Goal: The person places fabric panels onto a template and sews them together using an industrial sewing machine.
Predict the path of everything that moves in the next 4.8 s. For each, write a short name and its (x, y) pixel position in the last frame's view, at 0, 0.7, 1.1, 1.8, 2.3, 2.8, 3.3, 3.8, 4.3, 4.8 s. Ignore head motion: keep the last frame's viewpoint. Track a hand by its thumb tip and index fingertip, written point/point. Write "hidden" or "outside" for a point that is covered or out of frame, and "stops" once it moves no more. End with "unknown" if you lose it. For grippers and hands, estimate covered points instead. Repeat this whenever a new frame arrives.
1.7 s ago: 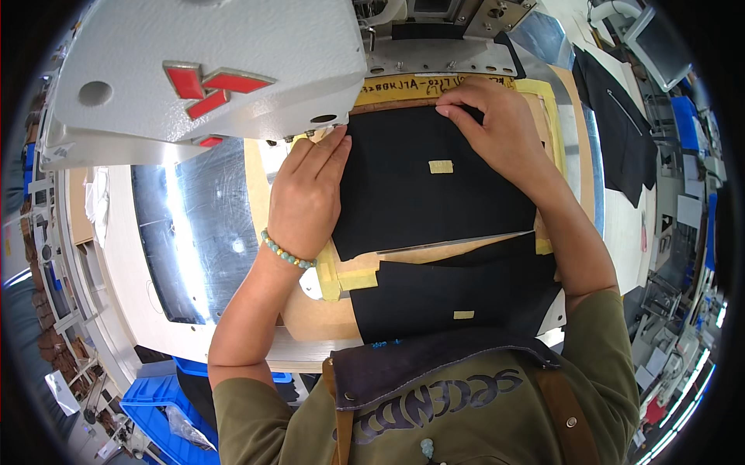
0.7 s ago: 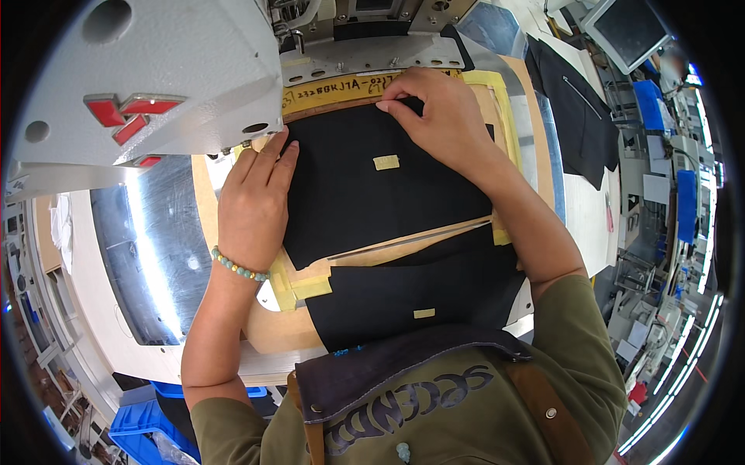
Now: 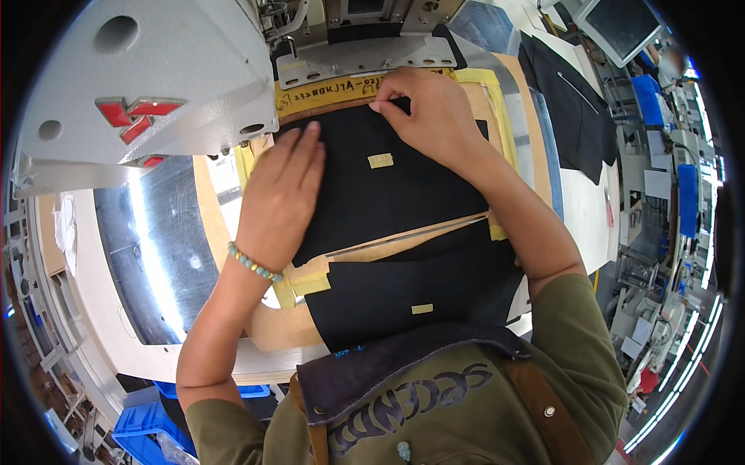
black fabric panel with yellow sticker: (380, 177) (381, 176) (381, 177) (381, 177) (381, 175) (376, 176) (377, 177) (368, 178) stops
left hand: (299, 175)/(316, 142) (347, 161)/(360, 123) (346, 161)/(361, 122) (347, 160)/(361, 123) (334, 175)/(340, 133) (313, 191)/(313, 145) (312, 187)/(311, 144) (315, 180)/(311, 138) (347, 174)/(350, 133) (345, 172)/(350, 126)
right hand: (382, 104)/(384, 102) (434, 98)/(440, 95) (409, 137)/(394, 121) (398, 139)/(375, 123) (401, 142)/(378, 123) (402, 143)/(378, 123) (401, 144)/(380, 124) (393, 149)/(373, 128) (386, 150)/(365, 126) (380, 150)/(361, 124)

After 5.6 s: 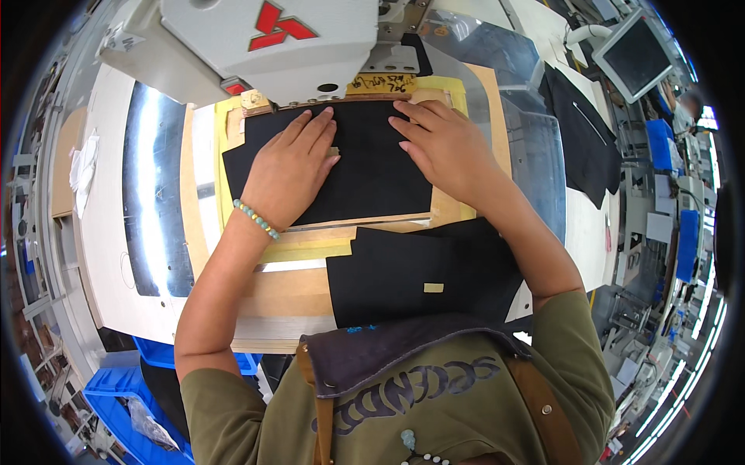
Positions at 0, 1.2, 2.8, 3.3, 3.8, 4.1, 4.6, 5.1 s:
black fabric panel with yellow sticker: (342, 165) (339, 158) (282, 162) (338, 150) (405, 150) (419, 155) (451, 182) (441, 185)
left hand: (326, 157)/(331, 123) (333, 153)/(339, 121) (229, 153)/(216, 128) (272, 159)/(265, 129) (324, 141)/(323, 117) (331, 132)/(334, 116) (404, 161)/(411, 161) (396, 167)/(409, 159)
right hand: (405, 146)/(394, 122) (398, 162)/(395, 122) (431, 165)/(419, 131) (472, 145)/(474, 126) (479, 129)/(497, 128) (513, 131)/(537, 145) (553, 202)/(560, 151) (541, 199)/(550, 150)

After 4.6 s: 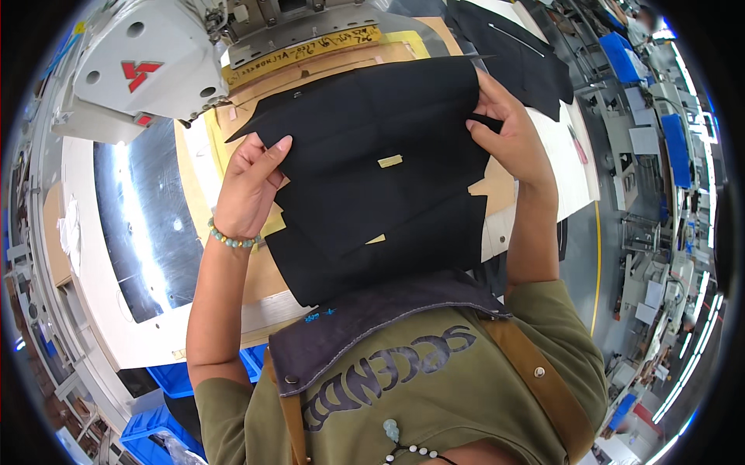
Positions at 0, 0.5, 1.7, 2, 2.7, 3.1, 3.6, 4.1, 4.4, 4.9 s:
black fabric panel with yellow sticker: (378, 145) (372, 151) (586, 258) (533, 246) (533, 246) (543, 252) (540, 255) (514, 263) stops
stack of black fabric panels: (375, 258) (375, 258) (383, 233) (383, 231) (374, 234) (388, 241) (342, 204) stops
left hand: (282, 140)/(289, 137) (283, 147)/(293, 136) (322, 203)/(331, 163) (327, 201)/(333, 164) (337, 204)/(328, 176) (342, 236)/(336, 212) (307, 195)/(318, 130) (266, 416)/outside outside (640, 425)/(676, 329)
right hand: (471, 124)/(456, 67) (457, 125)/(450, 73) (610, 268)/(615, 265) (574, 275)/(578, 278) (561, 217)/(563, 217) (505, 237)/(513, 228) (496, 247)/(494, 245) (597, 235)/(592, 237) (599, 125)/(597, 120) (523, 42)/(514, 19)

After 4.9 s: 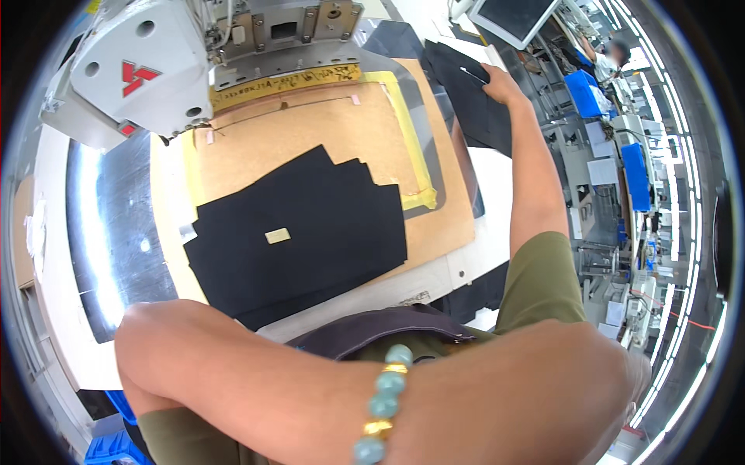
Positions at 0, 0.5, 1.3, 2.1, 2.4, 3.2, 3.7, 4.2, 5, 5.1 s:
stack of black fabric panels: (300, 238) (300, 238) (312, 242) (302, 255) (294, 259) stops
black fabric panel with zipper: (471, 99) (473, 88) (518, 24) (375, 125) (361, 97) (350, 90) (326, 98) (328, 92) (274, 116) (273, 118)
left hand: (616, 399)/(631, 318) (260, 228)/(261, 201) (261, 223)/(247, 199) (239, 216)/(241, 192) (258, 205)/(265, 181) (278, 137)/(287, 119) (258, 143)/(272, 122) (272, 145)/(283, 126) (224, 164)/(230, 148) (224, 163)/(230, 147)
right hand: (482, 84)/(476, 62) (475, 86)/(470, 67) (501, 52)/(498, 50) (406, 95)/(408, 93) (365, 50)/(367, 49) (390, 134)/(394, 129) (380, 123)/(377, 114) (390, 107)/(385, 97) (350, 118)/(339, 105) (351, 118)/(340, 106)

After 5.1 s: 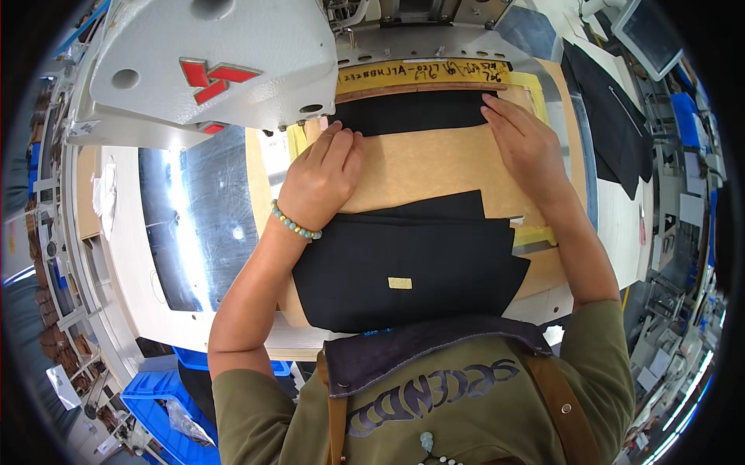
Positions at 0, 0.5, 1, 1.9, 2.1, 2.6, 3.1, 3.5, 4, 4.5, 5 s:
black fabric panel with yellow sticker: hidden hidden hidden hidden hidden hidden hidden hidden (411, 277) (409, 289) (406, 295)
left hand: (346, 151)/(356, 135) (342, 153)/(353, 137) (333, 154)/(340, 138) (332, 152)/(340, 136) (331, 153)/(339, 136) (337, 156)/(344, 138) (344, 155)/(348, 137) (339, 153)/(347, 135) (365, 227)/(367, 200) (379, 261)/(383, 241) (378, 275)/(383, 252)
right hand: (497, 126)/(487, 109) (495, 128)/(488, 114) (496, 132)/(491, 120) (495, 131)/(493, 121) (494, 131)/(492, 123) (498, 135)/(493, 122) (499, 130)/(496, 121) (498, 126)/(495, 120) (483, 193)/(481, 173) (435, 258)/(430, 234) (426, 275)/(420, 249)

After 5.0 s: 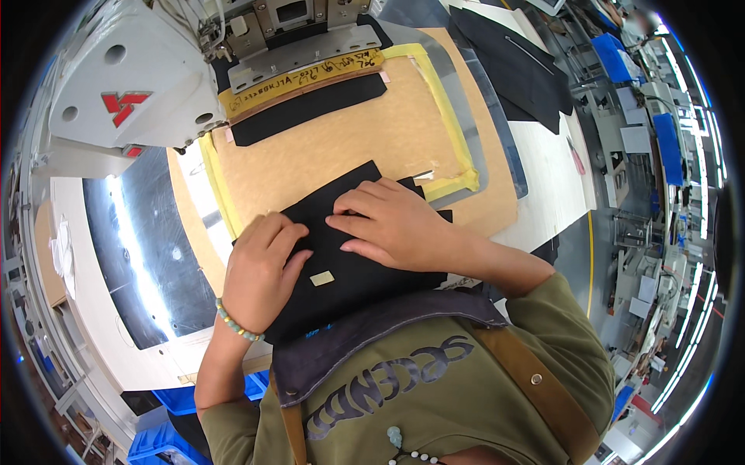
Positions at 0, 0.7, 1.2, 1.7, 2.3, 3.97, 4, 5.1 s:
black fabric panel with yellow sticker: (335, 272) (337, 287) (339, 212) (321, 158) (317, 157) (326, 151) (326, 151) (318, 153)
left hand: (304, 258)/(301, 234) (310, 265)/(309, 256) (293, 193)/(285, 173) (245, 160)/(252, 144) (237, 157)/(243, 137) (293, 142)/(300, 109) (293, 142)/(301, 109) (272, 174)/(263, 136)
right hand: (349, 248)/(335, 224) (348, 262)/(341, 246) (345, 154)/(345, 145) (317, 96)/(321, 94) (315, 95)/(317, 90) (388, 74)/(386, 73) (388, 75)/(384, 72) (354, 116)/(317, 106)

